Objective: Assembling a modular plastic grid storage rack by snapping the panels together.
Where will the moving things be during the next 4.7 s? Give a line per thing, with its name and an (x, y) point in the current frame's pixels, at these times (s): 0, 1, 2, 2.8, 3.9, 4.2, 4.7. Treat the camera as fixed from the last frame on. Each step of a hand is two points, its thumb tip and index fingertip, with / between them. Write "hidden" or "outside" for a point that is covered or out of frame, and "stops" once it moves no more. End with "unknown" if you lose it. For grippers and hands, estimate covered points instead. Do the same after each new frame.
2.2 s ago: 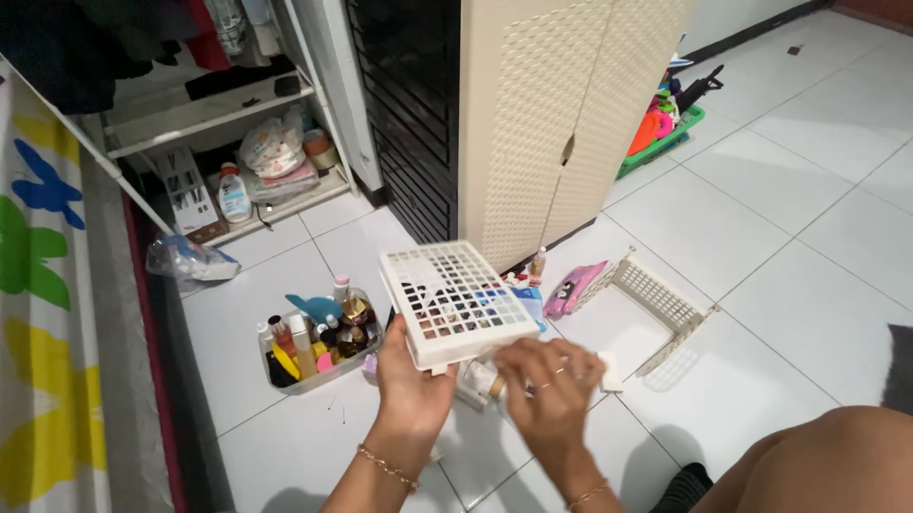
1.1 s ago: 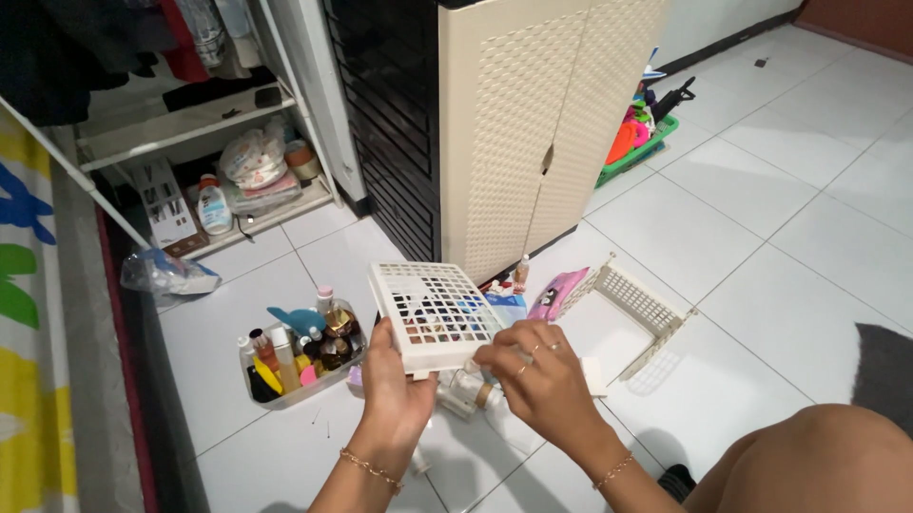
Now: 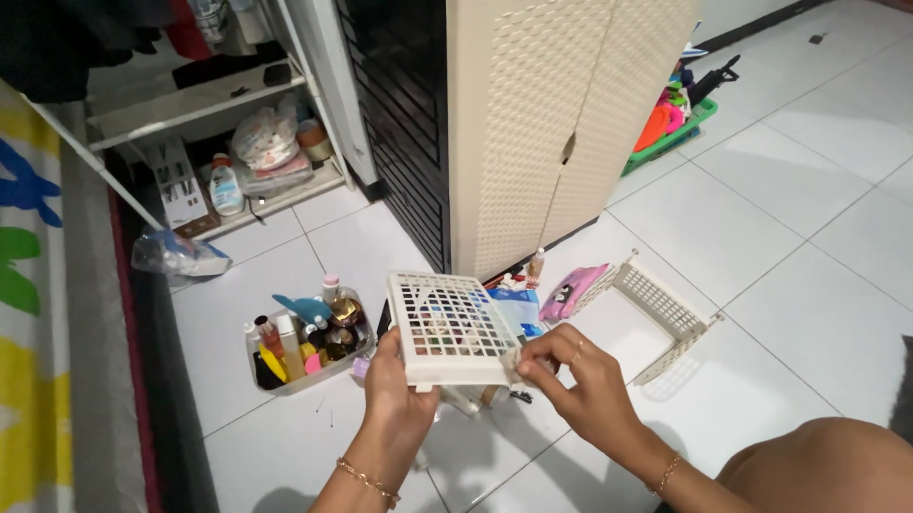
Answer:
white plastic grid tray panel: (452, 326) (433, 290) (486, 282) (513, 314) (501, 322) (508, 313) (533, 320)
small crumpled wipe: (511, 361) hidden hidden (549, 297) (505, 341) hidden hidden
left hand: (399, 331)/(417, 318) (377, 307)/(404, 302) (431, 318)/(481, 296) (457, 327)/(484, 333) (456, 342)/(498, 376) (463, 343)/(488, 392) (512, 369)/(477, 403)
right hand: (522, 364)/(525, 366) (565, 327)/(557, 327) (480, 374)/(480, 375) (556, 296)/(551, 303) (524, 344)/(507, 340) (483, 417)/(484, 404) (507, 386)/(511, 374)

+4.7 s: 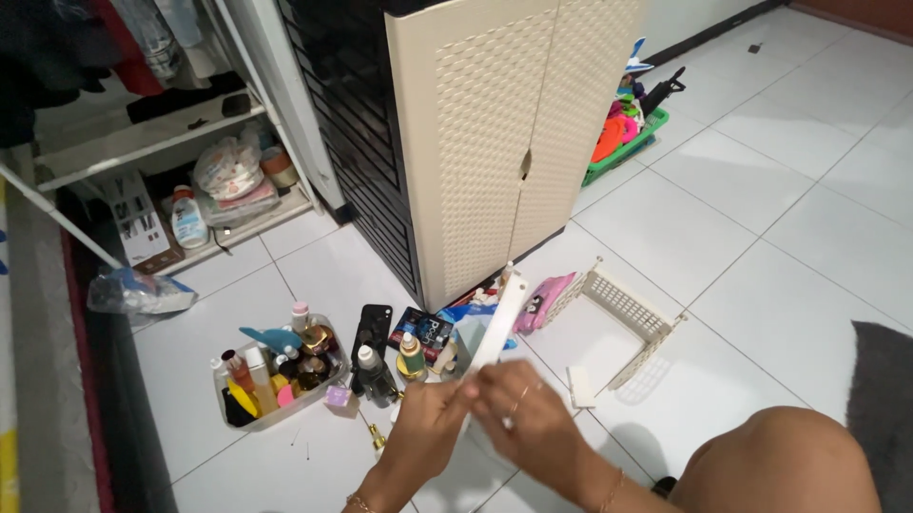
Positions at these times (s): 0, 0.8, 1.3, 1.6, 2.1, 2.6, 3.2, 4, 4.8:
white plastic grid tray panel: (495, 333) (519, 349) (504, 337) (489, 335) (471, 338) (461, 337) (457, 340) stops
small crumpled wipe: hidden (609, 270) (588, 294) (595, 312) (578, 320) (579, 316) (559, 316) stops
left hand: (476, 384)/(446, 421) (511, 402)/(460, 431) (504, 404)/(472, 424) (499, 400)/(472, 402) (494, 399)/(462, 411) (488, 400)/(463, 416) (484, 400)/(457, 420) (485, 404)/(462, 424) (482, 398)/(458, 415)
right hand: (469, 401)/(473, 389) (611, 262)/(609, 263) (596, 283)/(588, 281) (578, 301)/(577, 301) (549, 313)/(558, 301) (554, 311)/(556, 310) (537, 322)/(545, 306) (550, 318)/(559, 315) (554, 310)/(558, 302)

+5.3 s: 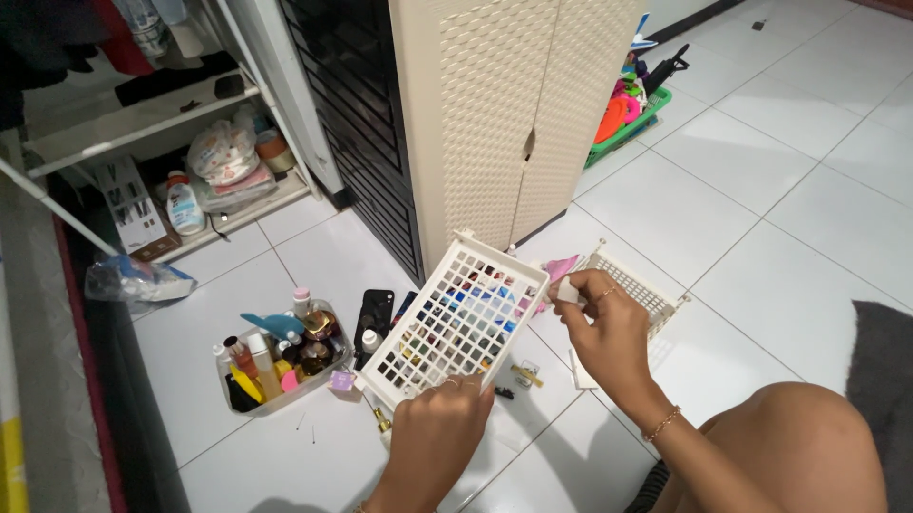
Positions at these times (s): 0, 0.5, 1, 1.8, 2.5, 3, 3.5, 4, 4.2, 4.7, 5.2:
white plastic grid tray panel: (455, 325) (454, 322) (452, 321) (437, 303) (428, 293) (427, 300) (426, 300) (435, 296) (470, 303) (511, 347) (509, 347)
small crumpled wipe: (566, 292) (569, 292) (556, 300) (551, 288) (537, 266) (535, 278) (524, 288) (550, 267) (560, 262) (555, 269) (565, 264)
left hand: (486, 385)/(465, 408) (486, 381)/(460, 401) (483, 381)/(459, 400) (462, 363)/(445, 375) (459, 360)/(441, 372) (452, 365)/(433, 386) (449, 365)/(432, 387) (460, 362)/(435, 382) (471, 358)/(452, 377) (497, 386)/(509, 361) (486, 379)/(495, 348)
right hand: (564, 297)/(564, 300) (554, 292)/(560, 290) (552, 298)/(554, 297) (534, 293)/(546, 276) (532, 262)/(528, 275) (523, 283)/(531, 282) (524, 274)/(523, 286) (558, 264)/(553, 272) (567, 261)/(559, 262) (555, 274)/(558, 265) (566, 267)/(571, 260)

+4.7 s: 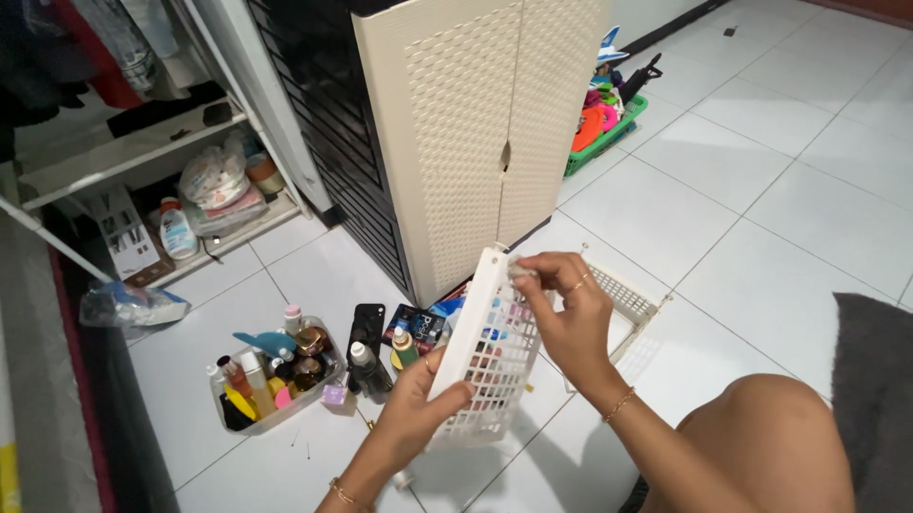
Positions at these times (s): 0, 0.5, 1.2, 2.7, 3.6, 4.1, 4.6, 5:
white plastic grid tray panel: (485, 349) (484, 349) (482, 367) (478, 368) (445, 347) (420, 333) (467, 361) (446, 304)
small crumpled wipe: (519, 271) (527, 266) (491, 291) hidden (468, 369) (473, 378) (558, 269) (546, 286)
left hand: (472, 387)/(484, 363) (461, 381)/(471, 351) (469, 399)/(478, 380) (439, 376)/(451, 383) (402, 367)/(414, 364) (372, 352)/(398, 342) (426, 387)/(440, 371) (447, 369)/(437, 354)
right hand: (520, 276)/(522, 268) (528, 268)/(532, 262) (491, 297)/(494, 292) (465, 372)/(467, 353) (480, 383)/(473, 364) (481, 385)/(476, 375) (572, 267)/(568, 267) (550, 283)/(544, 282)

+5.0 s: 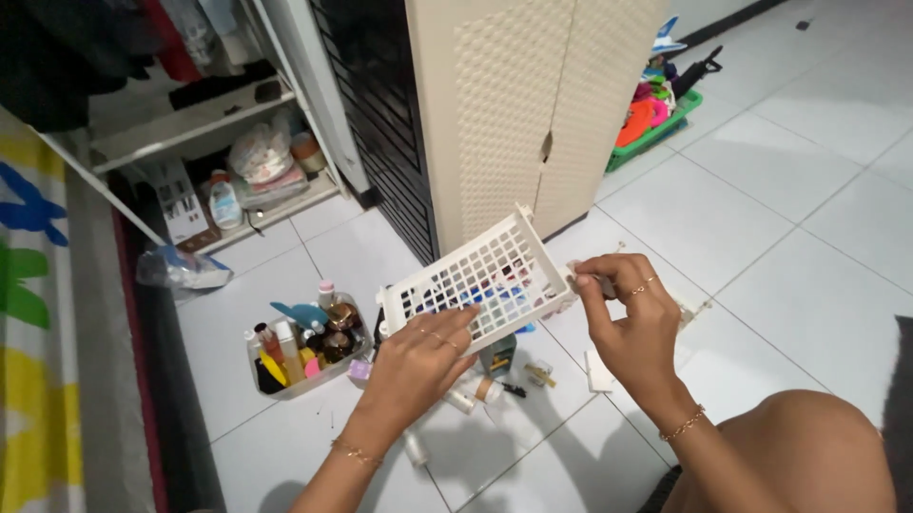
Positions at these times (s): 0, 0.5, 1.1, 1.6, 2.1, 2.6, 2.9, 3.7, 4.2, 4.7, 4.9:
white plastic grid tray panel: (478, 289) (486, 277) (473, 270) (471, 273) (452, 299) (511, 333) (520, 347) (515, 360) (499, 356) (496, 347) (499, 340)
small crumpled wipe: (582, 278) (607, 289) (591, 300) (593, 299) (563, 333) (572, 278) hidden hidden hidden hidden hidden
left hand: (473, 354)/(465, 337) (477, 323)/(475, 338) (442, 299)/(507, 287) (451, 309)/(500, 280) (475, 356)/(509, 293) (503, 377)/(512, 323) (513, 393)/(520, 360) (490, 415)/(499, 348) (479, 403)/(497, 358) (479, 410)/(469, 403) (479, 412)/(476, 394)
right hand: (586, 276)/(580, 274) (594, 280)/(593, 274) (564, 298)/(581, 290) (558, 300)/(579, 291) (529, 334)/(545, 332) (582, 287)/(569, 261) (509, 365)/(495, 338) (579, 276)/(564, 272) (562, 297)/(555, 288) (501, 359)/(488, 344) (496, 383)/(480, 369)

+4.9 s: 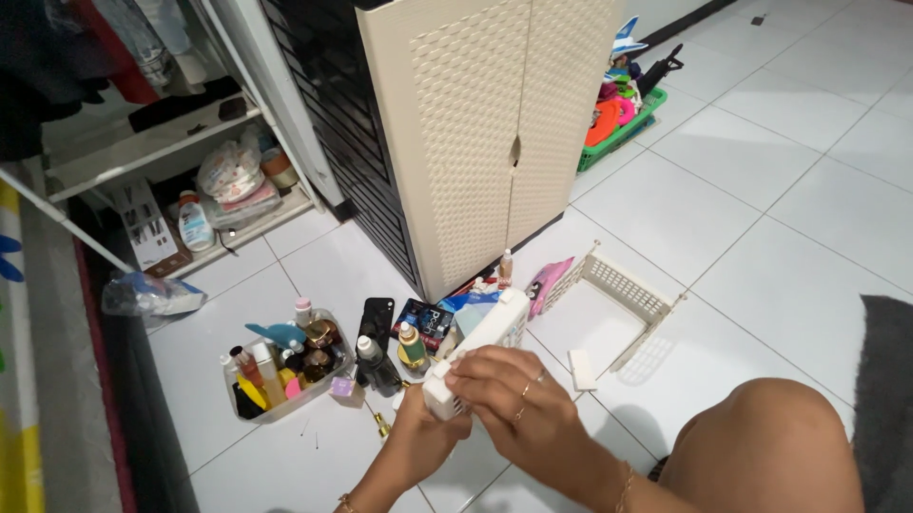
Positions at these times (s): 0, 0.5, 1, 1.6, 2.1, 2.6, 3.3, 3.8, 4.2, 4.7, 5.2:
white plastic grid tray panel: (479, 351) (487, 369) (480, 378) (471, 364) (466, 364) (453, 370) (459, 375) (449, 371) (457, 374) (457, 376) (454, 364)
left hand: (463, 425)/(459, 407) (467, 422)/(474, 339) (462, 424)/(468, 344) (446, 405)/(448, 337) (451, 403)/(439, 329) (435, 414)/(436, 335) (446, 415)/(439, 327) (439, 415)/(433, 329) (435, 420)/(434, 330) (440, 421)/(441, 326) (426, 410)/(423, 333)
right hand: (472, 400)/(455, 386) (536, 302)/(534, 284) (464, 393)/(447, 370) (545, 302)/(529, 289) (502, 331)/(492, 311) (508, 350)/(490, 334) (512, 331)/(503, 316) (512, 336)/(505, 325) (509, 334)/(502, 321) (511, 335)/(500, 320) (550, 301)/(547, 282)

